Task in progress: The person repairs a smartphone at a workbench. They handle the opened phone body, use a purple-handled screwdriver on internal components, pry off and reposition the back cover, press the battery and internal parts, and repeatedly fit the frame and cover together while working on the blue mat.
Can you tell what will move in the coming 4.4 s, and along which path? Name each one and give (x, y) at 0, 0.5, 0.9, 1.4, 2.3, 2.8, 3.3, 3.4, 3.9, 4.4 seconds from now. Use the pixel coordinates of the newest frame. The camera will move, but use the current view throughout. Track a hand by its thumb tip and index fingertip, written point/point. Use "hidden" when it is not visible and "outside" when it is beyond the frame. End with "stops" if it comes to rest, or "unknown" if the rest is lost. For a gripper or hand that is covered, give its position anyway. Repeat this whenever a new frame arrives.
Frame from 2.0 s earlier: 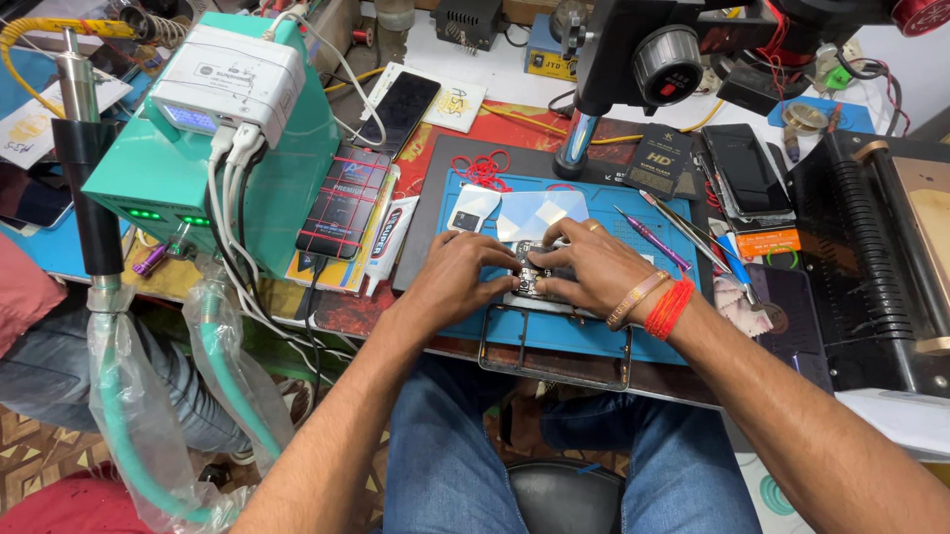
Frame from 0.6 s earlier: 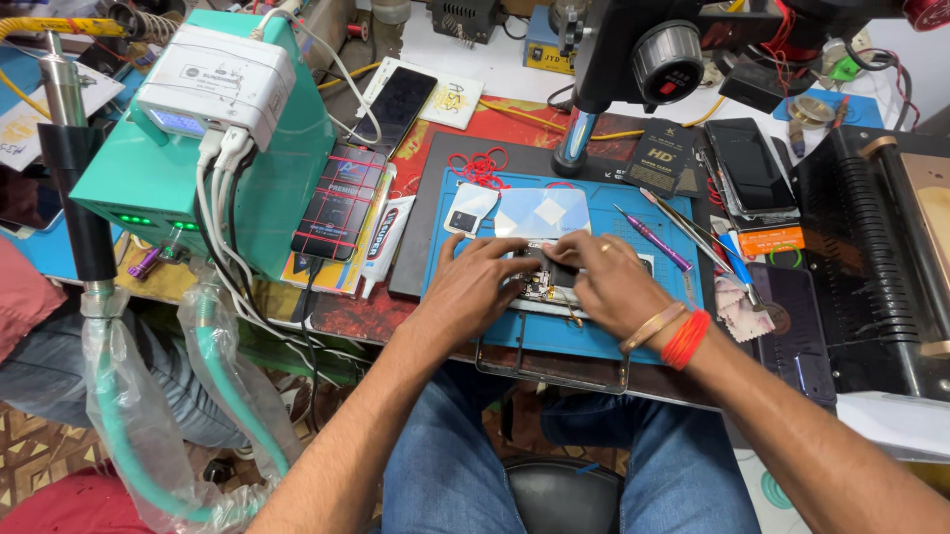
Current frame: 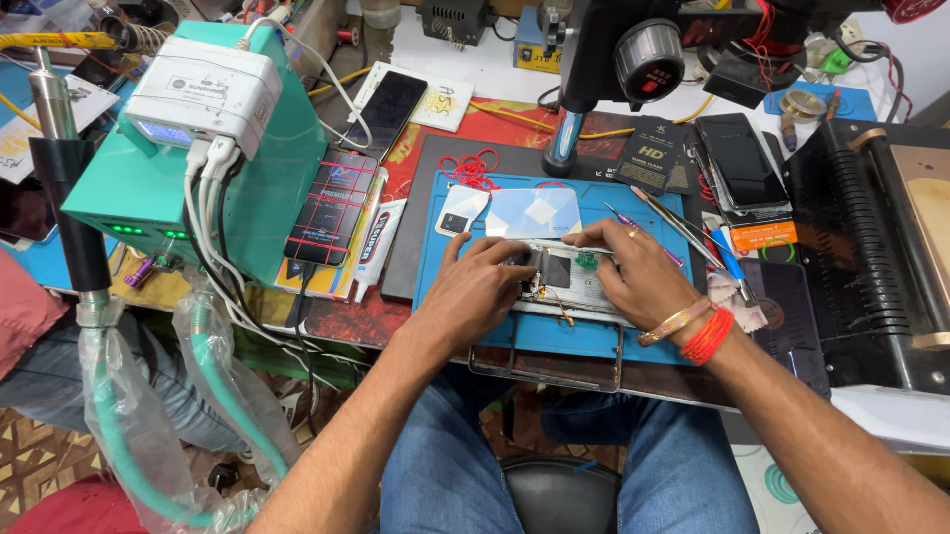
purple screwdriver: (650, 240) (643, 237) (643, 236) (673, 205) (583, 240) (578, 244) (570, 244) (565, 243) (536, 224) (534, 222)
left hand: (514, 292)/(533, 274) (514, 292)/(527, 277) (460, 253)/(463, 245) (478, 280)/(474, 273) (501, 277)/(481, 239) (503, 281)/(483, 240) (506, 283)/(488, 249) (506, 281)/(491, 250) (508, 272)/(499, 238) (493, 281)/(505, 232)
right hand: (603, 260)/(583, 240) (648, 255)/(657, 241) (660, 248)/(666, 244) (673, 209)/(672, 204) (593, 235)/(598, 220) (584, 244)/(590, 223) (574, 247)/(579, 227) (569, 246)/(572, 227) (532, 225)/(537, 206) (529, 221)/(535, 206)

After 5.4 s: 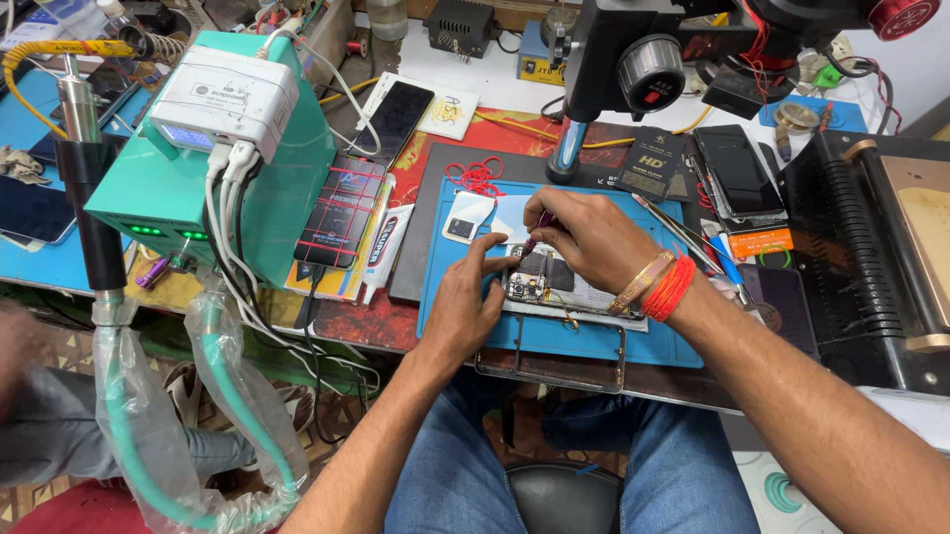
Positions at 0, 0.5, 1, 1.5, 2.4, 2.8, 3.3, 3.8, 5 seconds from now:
purple screwdriver: (536, 231) (528, 237) (525, 232) (525, 230) (526, 227) (531, 223) (593, 246) (651, 267) (651, 267)
black phone frame: (549, 350) (549, 350) (549, 350) (549, 350) (549, 350) (549, 350) (549, 350) (548, 350) (570, 275)
left hand: (495, 283)/(502, 236) (498, 280)/(499, 234) (527, 302)/(517, 245) (532, 300)/(518, 248) (535, 300)/(518, 243) (532, 299)/(520, 244) (527, 292)/(523, 243) (488, 395)/(504, 333) (494, 255)/(496, 233)
right hand: (534, 233)/(536, 220) (527, 239)/(527, 228) (515, 231)/(525, 209) (513, 231)/(517, 208) (513, 235)/(523, 213) (522, 225)/(534, 201) (673, 268)/(670, 255) (658, 295)/(651, 279) (634, 286)/(631, 250)

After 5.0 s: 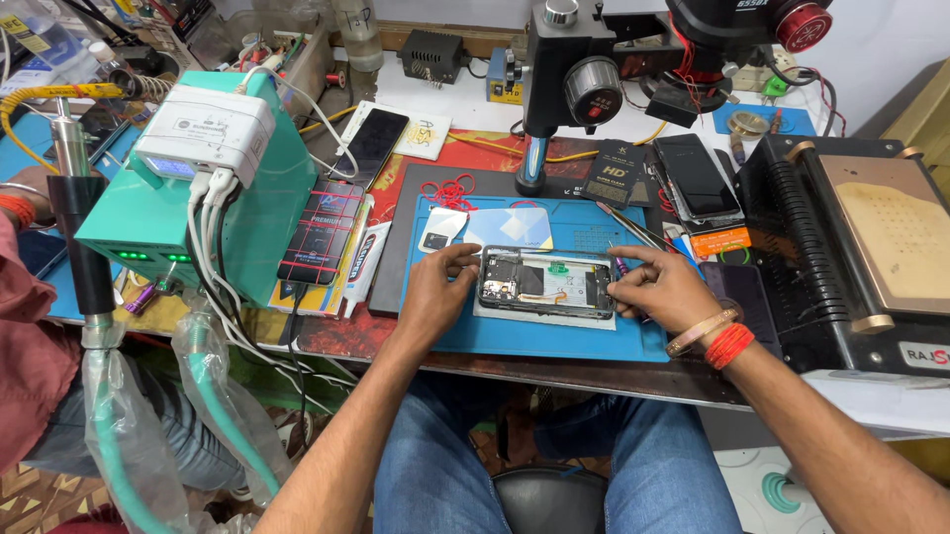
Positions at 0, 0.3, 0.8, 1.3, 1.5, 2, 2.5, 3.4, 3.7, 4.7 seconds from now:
opened smartphone body: (546, 285) (546, 285) (548, 285) (548, 286) (547, 286) (549, 290) (555, 308) (552, 292) (560, 271) (557, 275)
black phone frame: (546, 282) (546, 284) (548, 287) (548, 286) (547, 286) (548, 289) (555, 308) (552, 292) (562, 268) (557, 270)
left hand: (475, 267)/(476, 246) (473, 281)/(477, 255) (485, 283)/(484, 265) (485, 289)/(489, 261) (483, 292)/(490, 261) (484, 298)/(492, 263) (534, 355)/(508, 269) (571, 338)/(585, 322) (536, 271)/(541, 247) (536, 270)/(547, 248)
right hand: (611, 290)/(607, 256) (611, 293)/(606, 262) (612, 291)/(600, 270) (601, 316)/(602, 265) (602, 319)/(603, 266) (605, 323)/(607, 269) (606, 370)/(609, 301) (613, 335)/(608, 303) (582, 285)/(584, 251) (587, 282)/(583, 258)

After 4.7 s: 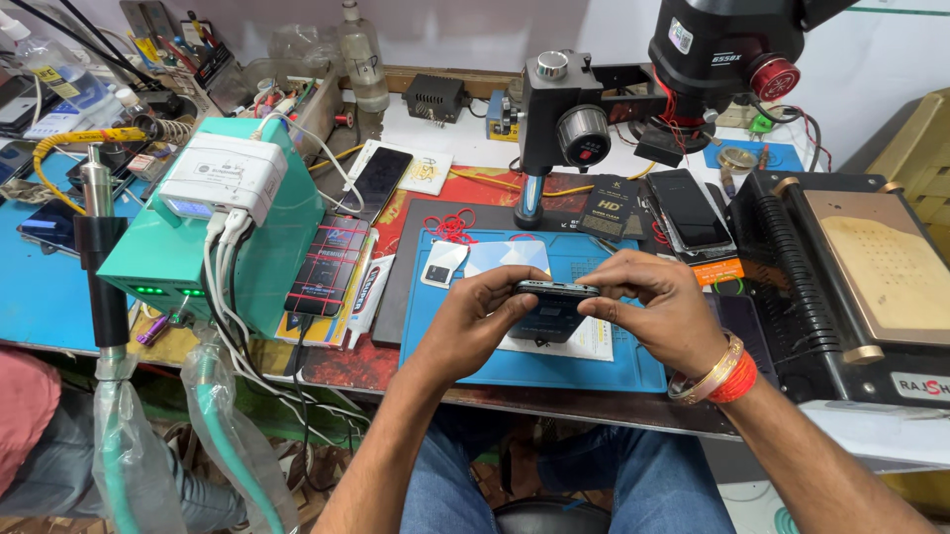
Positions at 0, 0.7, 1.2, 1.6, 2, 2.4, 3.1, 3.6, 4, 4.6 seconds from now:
left hand: (535, 301)/(546, 280) (545, 305)/(548, 285) (544, 305)/(547, 285) (547, 306)/(550, 282) (549, 311)/(553, 284) (553, 314)/(536, 257) (527, 307)/(528, 285) (530, 315)/(533, 293) (534, 315)/(531, 280) (538, 300)/(540, 278)
right hand: (585, 312)/(581, 289) (579, 310)/(579, 293) (580, 308)/(580, 285) (575, 309)/(572, 277) (571, 309)/(567, 287) (589, 293)/(586, 268) (580, 310)/(572, 279) (565, 317)/(558, 294) (565, 313)/(561, 291) (559, 308)/(554, 275)

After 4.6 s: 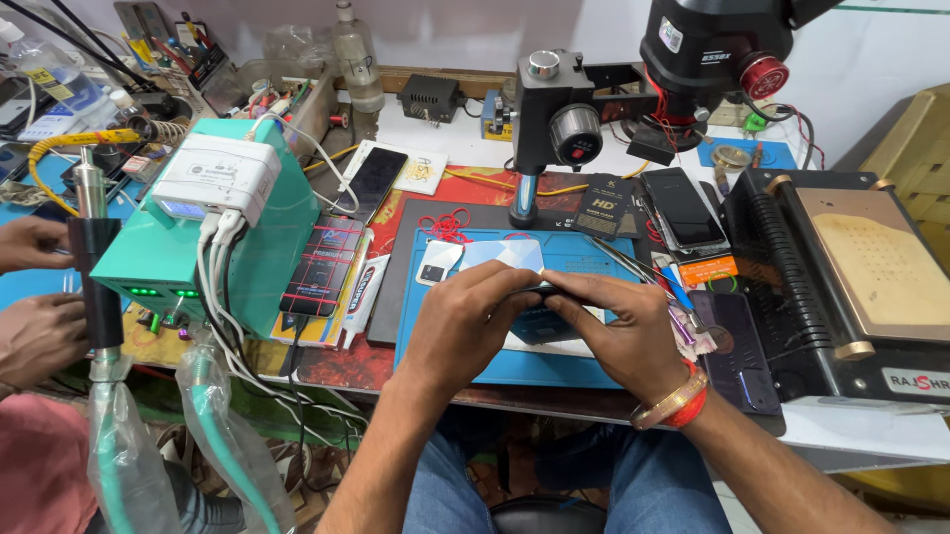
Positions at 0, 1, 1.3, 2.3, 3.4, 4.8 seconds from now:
opened smartphone body: (545, 311) (545, 300) (547, 291) (508, 319) (493, 321) (507, 349)
black phone frame: (545, 307) (545, 296) (547, 288) (508, 316) (493, 318) (507, 346)
left hand: (532, 299)/(534, 277) (535, 296)/(531, 270) (522, 303)/(524, 280) (494, 325)/(493, 303) (478, 319)/(475, 302) (473, 290)/(547, 303)
right hand: (553, 307)/(548, 274) (563, 296)/(556, 278) (577, 290)/(578, 262) (533, 323)/(526, 302) (506, 321)/(499, 304) (545, 324)/(529, 304)

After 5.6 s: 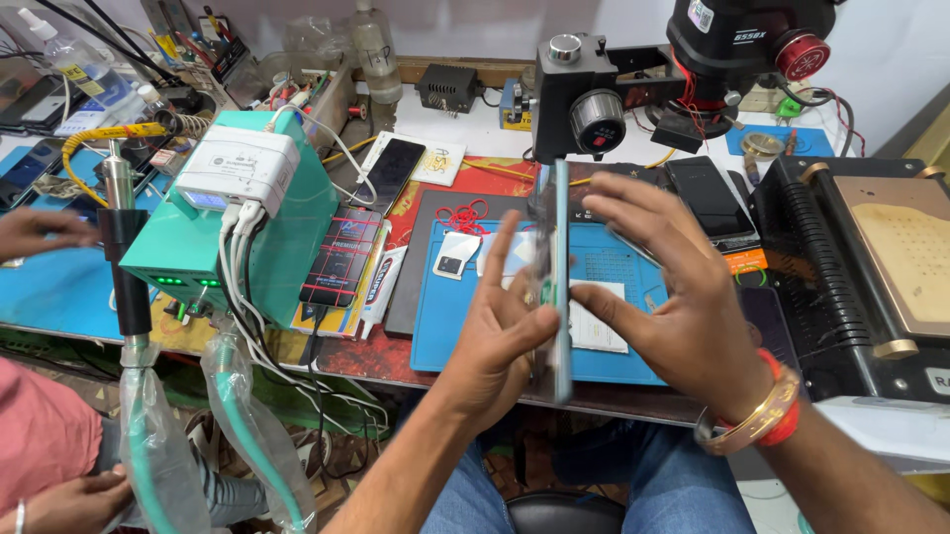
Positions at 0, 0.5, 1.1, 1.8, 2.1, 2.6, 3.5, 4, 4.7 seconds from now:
opened smartphone body: (557, 282) (537, 259) (542, 262) (542, 264) (553, 264) (564, 292) (562, 314) (563, 316) (575, 319)
black phone frame: (560, 282) (537, 259) (542, 262) (542, 264) (553, 264) (564, 292) (562, 314) (563, 316) (575, 319)
left hand: (552, 312)/(512, 212) (523, 275)/(480, 207) (533, 275)/(492, 206) (534, 276)/(490, 210) (525, 278)/(534, 251) (561, 307)/(559, 278) (478, 296)/(475, 275) (463, 299)/(463, 281) (469, 283)/(445, 244)
right hand: (581, 302)/(581, 226) (595, 281)/(561, 280) (607, 280)/(567, 289) (598, 274)/(571, 285) (599, 274)/(574, 279) (556, 344)/(573, 263) (593, 355)/(578, 286) (593, 358)/(576, 293) (559, 293)/(547, 249)

